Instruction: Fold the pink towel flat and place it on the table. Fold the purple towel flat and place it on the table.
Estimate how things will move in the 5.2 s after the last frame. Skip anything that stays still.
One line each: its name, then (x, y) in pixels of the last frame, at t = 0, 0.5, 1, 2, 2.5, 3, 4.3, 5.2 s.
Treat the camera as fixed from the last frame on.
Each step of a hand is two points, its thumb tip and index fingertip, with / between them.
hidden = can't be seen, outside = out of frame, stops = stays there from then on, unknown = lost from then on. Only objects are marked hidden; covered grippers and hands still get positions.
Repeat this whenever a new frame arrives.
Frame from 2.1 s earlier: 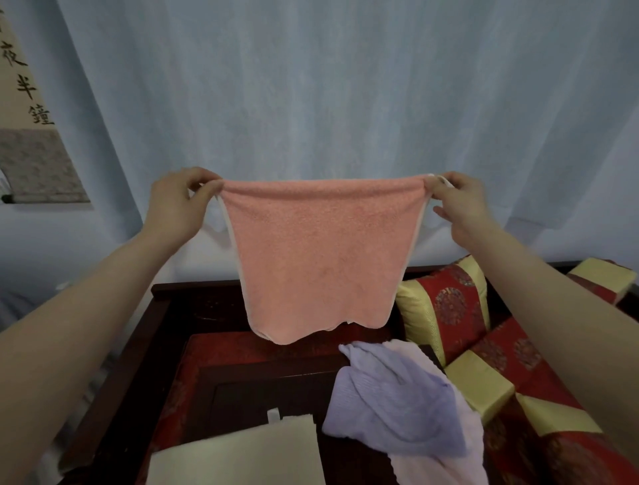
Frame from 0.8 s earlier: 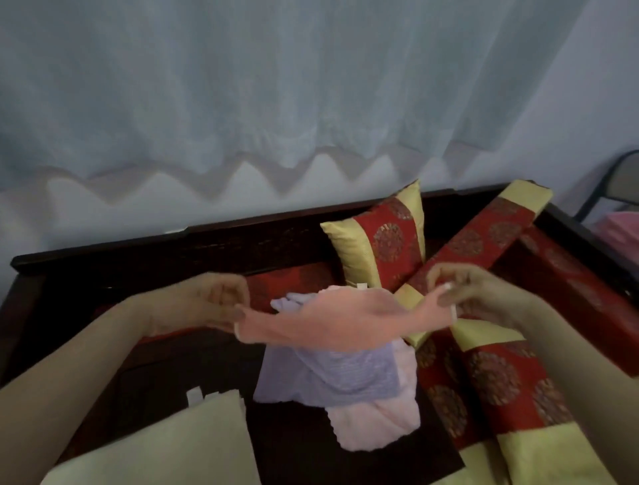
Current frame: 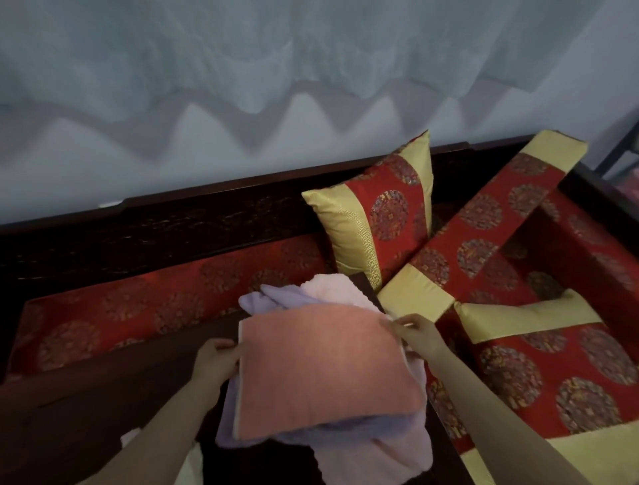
salmon pink towel: (324, 368) (325, 368) (324, 374) (28, 442) outside outside outside outside
purple ribbed towel: (319, 432) (319, 432) (319, 432) (319, 432) (319, 432) (319, 432) (311, 377) hidden
left hand: (250, 345)/(237, 347) (277, 359)/(248, 368) (274, 373)/(240, 385) unknown
right hand: (383, 320)/(394, 328) (383, 345)/(392, 347) (383, 339)/(403, 346) (159, 246)/(167, 230) (179, 391)/(193, 393) outside (358, 383)/(358, 351) (414, 10)/(257, 19)

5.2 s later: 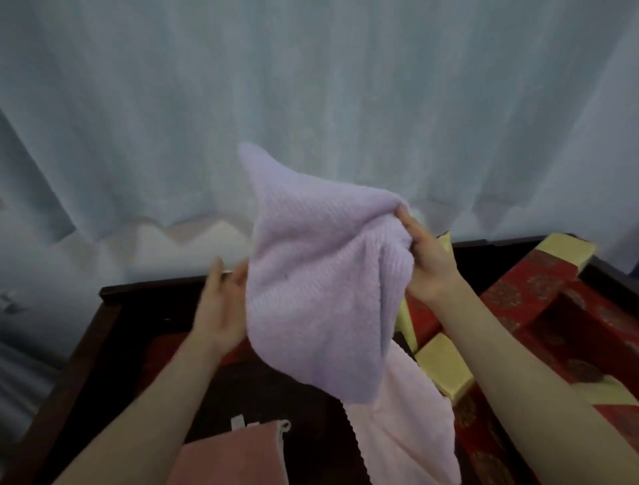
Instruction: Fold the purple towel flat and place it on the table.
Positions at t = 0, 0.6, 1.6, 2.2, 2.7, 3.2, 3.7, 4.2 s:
purple ribbed towel: (324, 280) (316, 370) (283, 287) (290, 293) (298, 289) (339, 357) (347, 421) (351, 428)
left hand: (225, 252)/(264, 256) (248, 311)/(248, 299) (180, 230)/(178, 214) (188, 220)/(184, 210) (200, 238)/(197, 223) (238, 371)/(226, 361) (271, 396)/(271, 394) (297, 399)/(284, 409)
right hand: (395, 211)/(363, 214) (371, 284)/(368, 281) (386, 215)/(387, 208) (385, 221)/(381, 214) (391, 217)/(393, 210) (433, 338)/(439, 340) (405, 377)/(405, 378) (393, 385)/(409, 385)

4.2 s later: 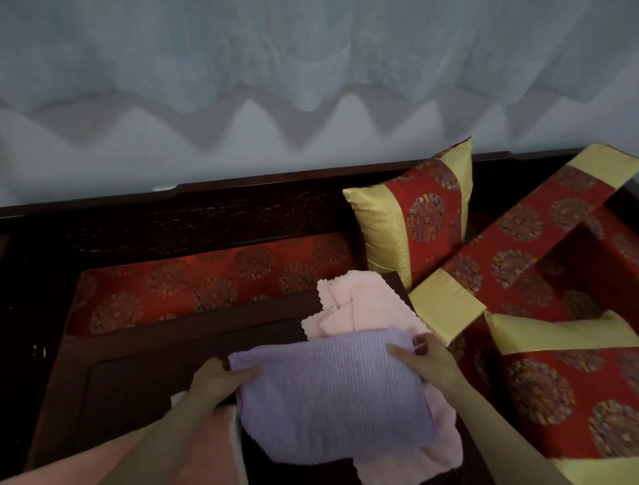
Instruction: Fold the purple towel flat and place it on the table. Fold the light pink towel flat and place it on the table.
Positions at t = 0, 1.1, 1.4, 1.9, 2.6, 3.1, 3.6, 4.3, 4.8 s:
purple ribbed towel: (332, 397) outside outside outside (131, 474) stops
light pink scalloped towel: (364, 310) (364, 310) (364, 310) (364, 310) (364, 310) (381, 368) (339, 393) (393, 281) (278, 353)
left hand: (261, 370)/(244, 379) outside outside outside (272, 412)/(275, 407) (364, 364)/(357, 367) (257, 374)/(252, 339) (421, 406)/(413, 359) (99, 202)/(234, 208)
right hand: (387, 350)/(406, 345) (205, 446)/(217, 442) (203, 467)/(216, 461) (206, 460)/(221, 454) (401, 353)/(406, 344) (355, 337)/(381, 324) (382, 338)/(379, 341) (458, 134)/(395, 165) (369, 226)/(328, 253)

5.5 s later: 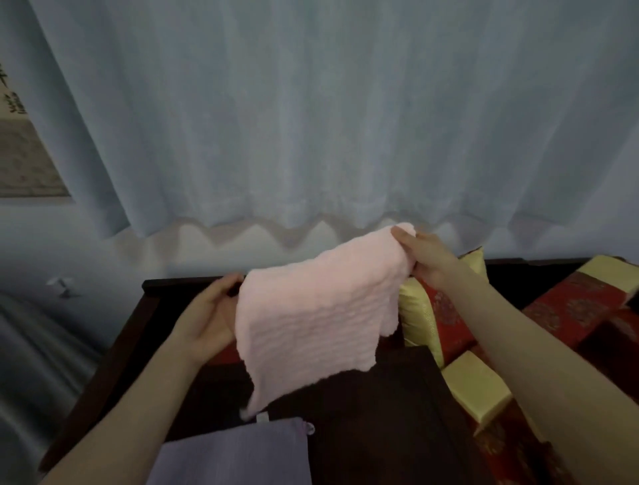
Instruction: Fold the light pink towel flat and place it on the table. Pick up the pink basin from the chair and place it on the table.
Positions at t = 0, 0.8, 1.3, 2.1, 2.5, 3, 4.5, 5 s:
light pink scalloped towel: (319, 312) (345, 308) (388, 323) (387, 445) (386, 450) (380, 391) outside outside
left hand: (244, 279)/(246, 279) (276, 269)/(271, 261) (307, 321)/(310, 309) (329, 391)/(330, 389) (356, 416)/(322, 412) (344, 364)/(335, 353) (333, 363)/(324, 331) outside
right hand: (392, 228)/(390, 232) (417, 235)/(422, 229) (480, 315)/(471, 307) (441, 411)/(442, 407) (430, 439)/(454, 436) (428, 384)/(435, 372) (439, 398)/(456, 372) outside

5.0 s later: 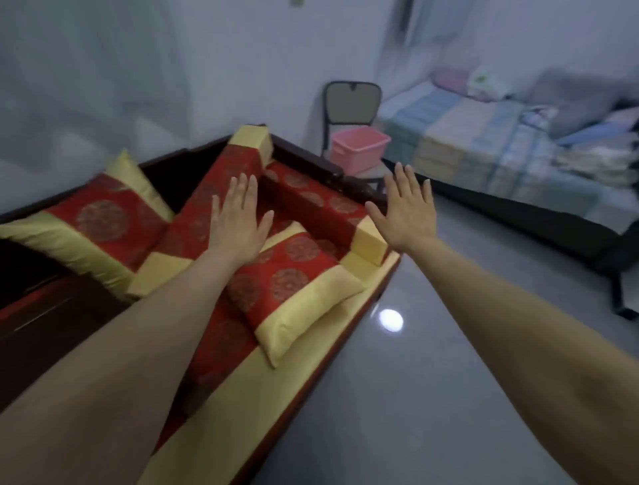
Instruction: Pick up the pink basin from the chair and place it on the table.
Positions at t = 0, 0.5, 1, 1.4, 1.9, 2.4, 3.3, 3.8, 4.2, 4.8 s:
pink plastic basin: (358, 148) (358, 148) (358, 148) (358, 148) (358, 148) (356, 145) (349, 126) (378, 129) (445, 182) (451, 272)
left hand: (269, 210)/(247, 177) (401, 160)/(391, 138) (428, 133)/(420, 120) (423, 118)/(414, 109) (387, 107)/(377, 102) (350, 132)/(340, 135) (343, 112)/(343, 116) (407, 125)/(406, 133) (510, 177)/(512, 197) (549, 290)/(552, 300)
right hand: (369, 199)/(390, 170) (486, 181)/(502, 166) (491, 151)/(501, 139) (470, 123)/(473, 115) (425, 106)/(425, 100) (382, 124)/(382, 123) (364, 96)/(362, 103) (375, 87)/(377, 96) (414, 123)/(413, 136) (400, 204)/(404, 212)

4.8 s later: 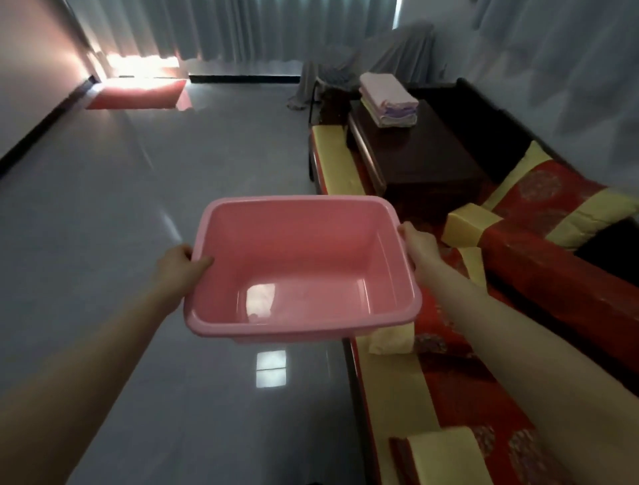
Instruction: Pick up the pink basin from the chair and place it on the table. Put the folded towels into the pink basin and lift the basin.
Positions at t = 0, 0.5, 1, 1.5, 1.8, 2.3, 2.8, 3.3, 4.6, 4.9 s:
purple ribbed towel: (397, 114) (397, 114) (397, 114) (397, 114) (397, 114) (397, 114) (397, 114) hidden (384, 54) (406, 20)
light pink scalloped towel: (387, 91) (387, 91) (387, 91) (387, 91) (387, 91) (387, 91) (387, 91) (387, 91) (384, 66) (406, 33)
pink plastic basin: (303, 268) (286, 162) (362, 119) (409, 115) (418, 122) stops
left hand: (210, 255)/(204, 261) (219, 137)/(214, 140) (321, 86)/(318, 90) (387, 85)/(384, 89) (402, 95)/(399, 97) (410, 99)/(405, 99) (407, 66)/(403, 69) (381, 72)/(380, 73) (389, 47)/(390, 59) (406, 11)/(405, 24)
right hand: (399, 228)/(390, 241) (353, 135)/(348, 147) (421, 112)/(414, 120) (461, 118)/(452, 127) (461, 130)/(457, 146) (464, 135)/(461, 150) (443, 79)/(449, 82) (401, 87)/(417, 97) (394, 66)/(395, 83) (421, 37)/(422, 46)

